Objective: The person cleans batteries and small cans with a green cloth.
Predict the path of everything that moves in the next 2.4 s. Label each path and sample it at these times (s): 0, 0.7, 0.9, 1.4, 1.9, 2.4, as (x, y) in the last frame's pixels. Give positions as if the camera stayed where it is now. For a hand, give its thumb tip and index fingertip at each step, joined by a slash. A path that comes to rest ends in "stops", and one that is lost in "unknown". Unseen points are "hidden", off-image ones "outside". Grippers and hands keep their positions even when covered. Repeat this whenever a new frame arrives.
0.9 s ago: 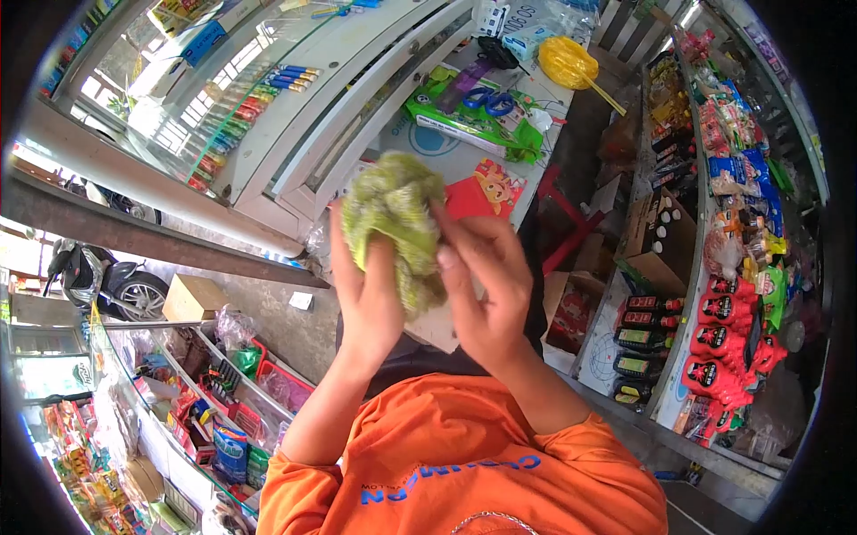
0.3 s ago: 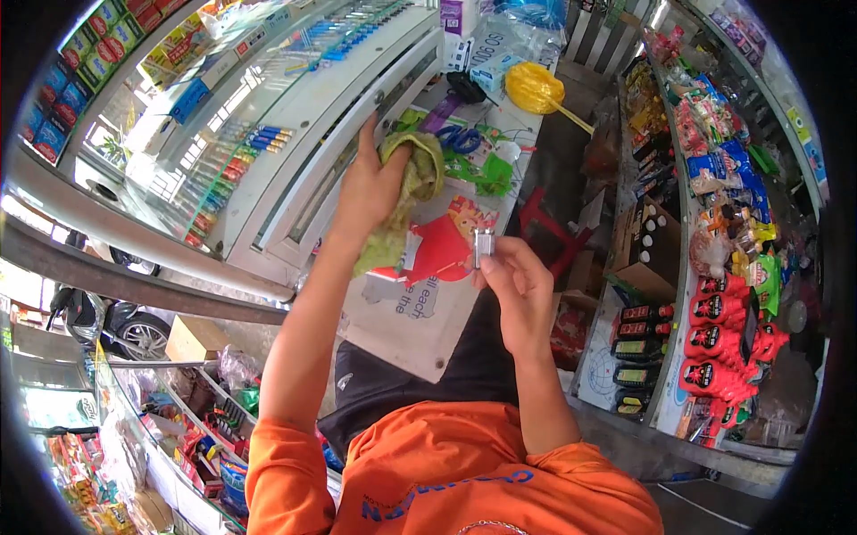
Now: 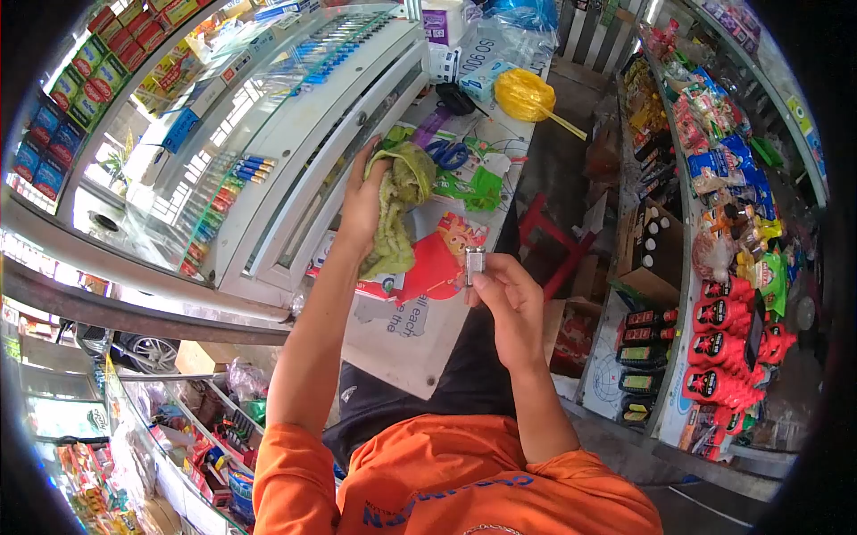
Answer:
green cloth: (398, 201) (476, 229) (480, 231) (474, 230) (480, 266) (403, 348)
small pack of silver batteries: (474, 265) (511, 183) (476, 97) (413, 72) hidden hidden
white-framed glass drawer: (337, 163) (378, 192) (384, 191) (381, 202) stops
left hand: (385, 161)/(381, 142) (464, 196)/(442, 157) (469, 200)/(444, 158) (464, 199)/(441, 161) (464, 248)/(457, 217) (386, 348)/(393, 311)
right hand: (477, 279)/(468, 266) (512, 202)/(512, 170) (491, 112)/(496, 101) (416, 80)/(407, 76) (412, 90)/(393, 69) (379, 213)/(385, 196)

